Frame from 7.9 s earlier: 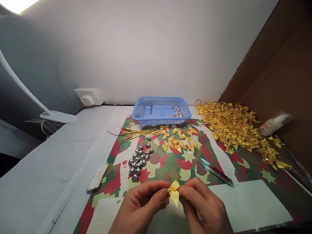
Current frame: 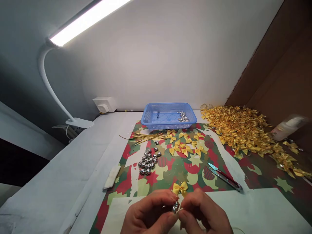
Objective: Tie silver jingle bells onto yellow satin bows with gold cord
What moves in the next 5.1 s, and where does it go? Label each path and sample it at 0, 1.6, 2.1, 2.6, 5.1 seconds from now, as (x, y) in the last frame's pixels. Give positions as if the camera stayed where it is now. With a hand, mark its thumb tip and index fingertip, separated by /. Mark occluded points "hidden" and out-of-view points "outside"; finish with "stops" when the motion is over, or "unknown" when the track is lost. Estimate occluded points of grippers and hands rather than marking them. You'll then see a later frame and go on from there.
yellow satin bow: (180, 189) hidden (186, 193) (190, 188) (186, 206)
gold cord: hidden hidden (205, 216) (211, 218) (196, 220)

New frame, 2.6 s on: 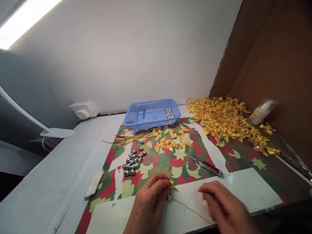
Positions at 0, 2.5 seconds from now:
yellow satin bow: (172, 185) (162, 205)
gold cord: (191, 210) (170, 217)
left hand: (166, 186)/(174, 189) (163, 207)/(163, 206)

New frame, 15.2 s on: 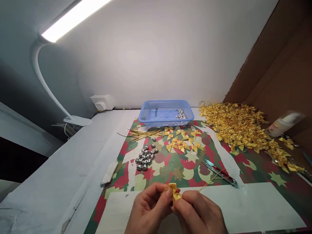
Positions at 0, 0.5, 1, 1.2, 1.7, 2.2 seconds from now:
yellow satin bow: (175, 193) (173, 200) (175, 200) (174, 197) (168, 197) (168, 197)
gold cord: (209, 183) (211, 179) (183, 188) (191, 184) (177, 176) (177, 176)
right hand: (177, 204)/(173, 209) (180, 202)/(179, 209) (189, 186)/(181, 190) (195, 173)/(186, 168) (203, 174)/(197, 166) unknown

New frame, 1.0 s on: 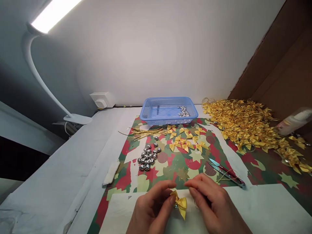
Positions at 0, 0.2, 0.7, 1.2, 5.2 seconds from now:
yellow satin bow: (180, 202) (178, 198) (174, 197) stops
gold cord: (188, 189) (196, 185) (182, 176) stops
left hand: (176, 196)/(178, 188) (174, 191)/(178, 195) (163, 181)/(168, 183) (150, 136)/(149, 131) unknown
right hand: (195, 187)/(186, 192) (201, 174)/(191, 169) (210, 175)/(203, 167) unknown

